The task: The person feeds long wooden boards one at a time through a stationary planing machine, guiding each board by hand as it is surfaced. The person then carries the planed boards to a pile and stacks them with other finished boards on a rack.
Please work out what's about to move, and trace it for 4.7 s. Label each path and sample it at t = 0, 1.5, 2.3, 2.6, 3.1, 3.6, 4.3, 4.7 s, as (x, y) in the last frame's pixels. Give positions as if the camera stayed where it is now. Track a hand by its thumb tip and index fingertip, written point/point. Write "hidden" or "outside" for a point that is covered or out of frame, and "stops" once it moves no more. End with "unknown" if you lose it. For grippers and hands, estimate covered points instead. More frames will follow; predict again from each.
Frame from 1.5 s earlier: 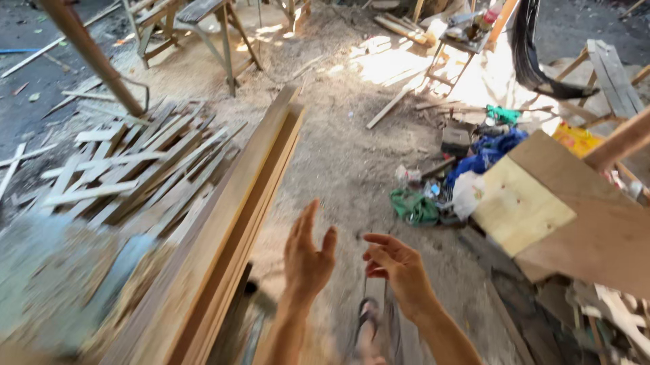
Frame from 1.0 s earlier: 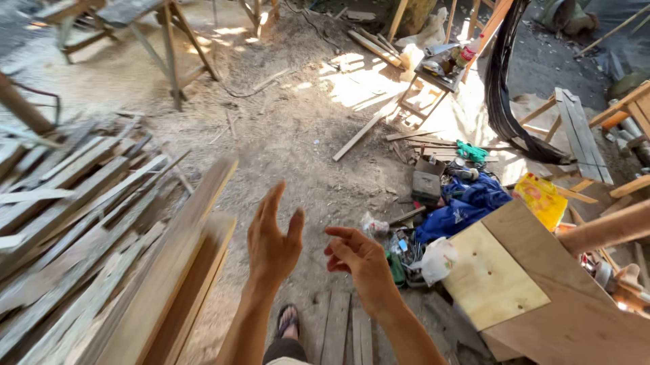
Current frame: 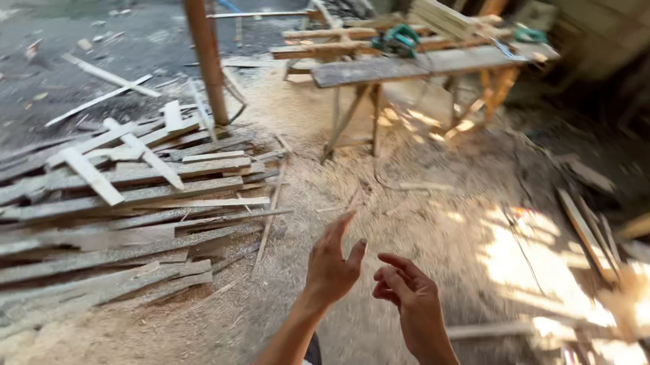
left hand: (361, 241)/(351, 210) outside outside outside outside outside outside outside
right hand: (389, 269)/(380, 257) outside outside outside outside outside outside outside

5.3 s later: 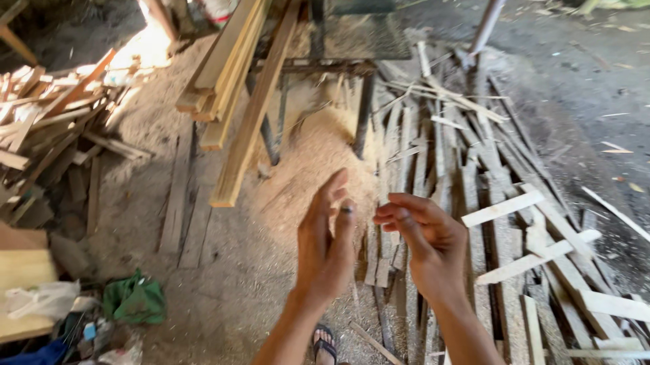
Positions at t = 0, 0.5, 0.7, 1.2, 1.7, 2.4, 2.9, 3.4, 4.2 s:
long reddish-brown wooden board: (259, 96) (254, 67) (252, 64) (230, 35) (230, 35) (230, 35) (230, 35) (245, 72) (259, 83)
long pale yellow wooden board: (230, 43) (230, 43) (230, 43) (230, 9) outside (235, 22) (229, 32) (228, 49) (243, 64)
left hand: (348, 203)/(343, 170) (229, 146)/(245, 140) (221, 138)/(237, 137) (172, 117)/(194, 113) (162, 130)/(181, 127) (228, 101)/(225, 86) (228, 105)/(226, 89) (238, 129)/(230, 111) (257, 159)/(264, 166)
right hand: (400, 212)/(391, 197) (278, 176)/(277, 170) (262, 184)/(274, 176) (234, 96)/(254, 94) (254, 89)/(260, 99) (249, 142)/(266, 135) (251, 163)/(265, 149) (280, 181)/(281, 197) (289, 192)/(307, 200)

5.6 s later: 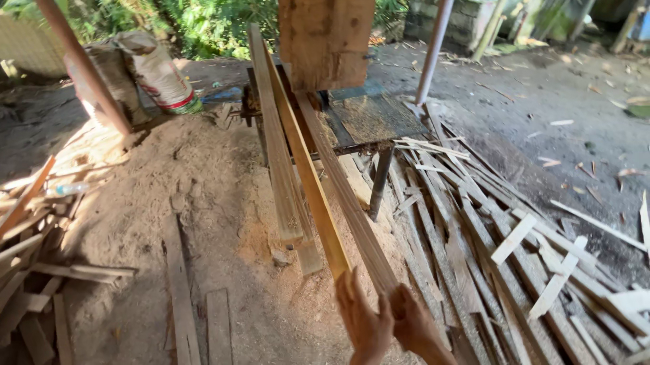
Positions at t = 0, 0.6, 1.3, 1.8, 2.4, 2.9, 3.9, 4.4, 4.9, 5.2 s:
long reddish-brown wooden board: (340, 185) (377, 235) outside outside (434, 351) outside hidden hidden hidden hidden
long pale yellow wooden board: (304, 162) (324, 217) (324, 217) (324, 217) (324, 217) hidden hidden hidden hidden hidden
left hand: (383, 291)/(350, 267) (402, 288)/(406, 295) outside outside (443, 364)/outside outside outside outside unknown
right hand: (384, 311)/(395, 295) outside outside outside outside outside outside unknown

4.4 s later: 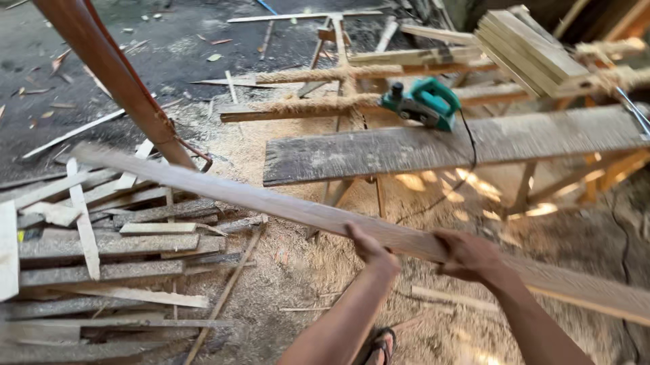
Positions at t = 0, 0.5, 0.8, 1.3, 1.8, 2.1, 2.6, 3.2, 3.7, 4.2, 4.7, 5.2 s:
long reddish-brown wooden board: (391, 238) (407, 172) (386, 142) (347, 97) (338, 87) (330, 71) (329, 57) (318, 37) (313, 36) (309, 33) (311, 28) (311, 44)
left hand: (347, 226)/(354, 230) (405, 173)/(405, 181) (397, 153)/(392, 158) (356, 112)/(352, 121) (361, 120)/(352, 120) (362, 125)/(349, 120) (365, 111)/(333, 107) (325, 100)/(315, 99) (309, 112)/(300, 106) (309, 108)/(298, 105) (307, 113)/(297, 111) (309, 112)/(299, 103)
right hand: (434, 273)/(431, 234) (463, 229)/(466, 196) (429, 196)/(435, 175) (404, 160)/(409, 144) (387, 165)/(385, 137) (370, 149)/(369, 125) (365, 141)/(370, 119) (335, 108)/(340, 98) (321, 84)/(327, 85) (317, 79)/(322, 79) (314, 77)/(318, 77) (326, 98)/(324, 85)

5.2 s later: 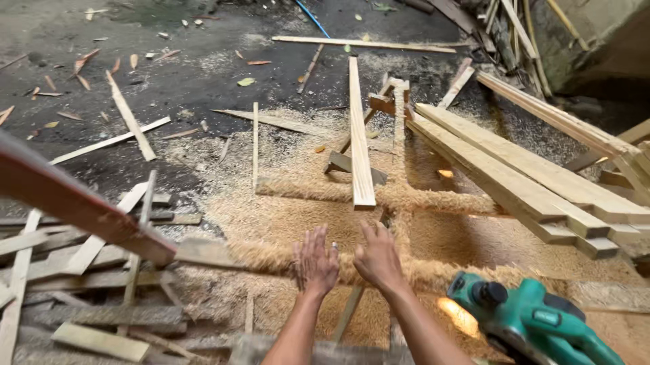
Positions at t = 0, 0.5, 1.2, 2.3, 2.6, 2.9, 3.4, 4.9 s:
left hand: (333, 248)/(321, 227) outside/(292, 333) outside unknown
right hand: (362, 246)/(364, 219) outside outside unknown

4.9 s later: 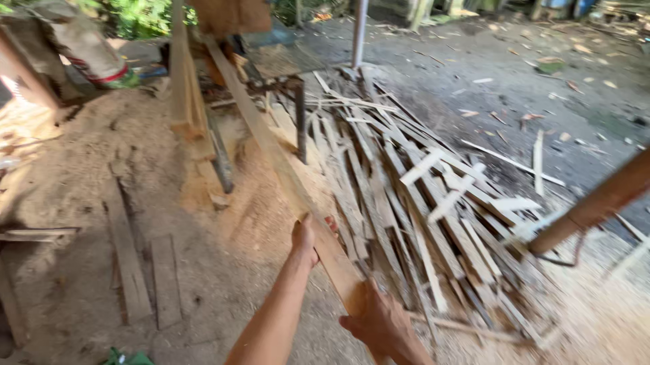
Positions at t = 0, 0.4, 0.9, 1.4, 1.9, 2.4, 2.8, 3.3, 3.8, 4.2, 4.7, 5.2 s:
long pale yellow wooden board: (295, 193) (314, 228) (328, 219) (320, 212) (372, 271) (490, 358) outside outside outside outside outside outside
left hand: (310, 215)/(324, 216) (341, 244)/(334, 245) (335, 226)/(346, 223) (322, 224)/(329, 226) (318, 222)/(331, 222) (390, 252)/(409, 249) (535, 332)/(530, 330) outside outside outside outside outside
right hand: (342, 323)/(366, 295) (368, 343)/(375, 306) (367, 299)/(376, 271) (368, 313)/(370, 292) (383, 324)/(395, 319) outside outside outside outside outside outside outside

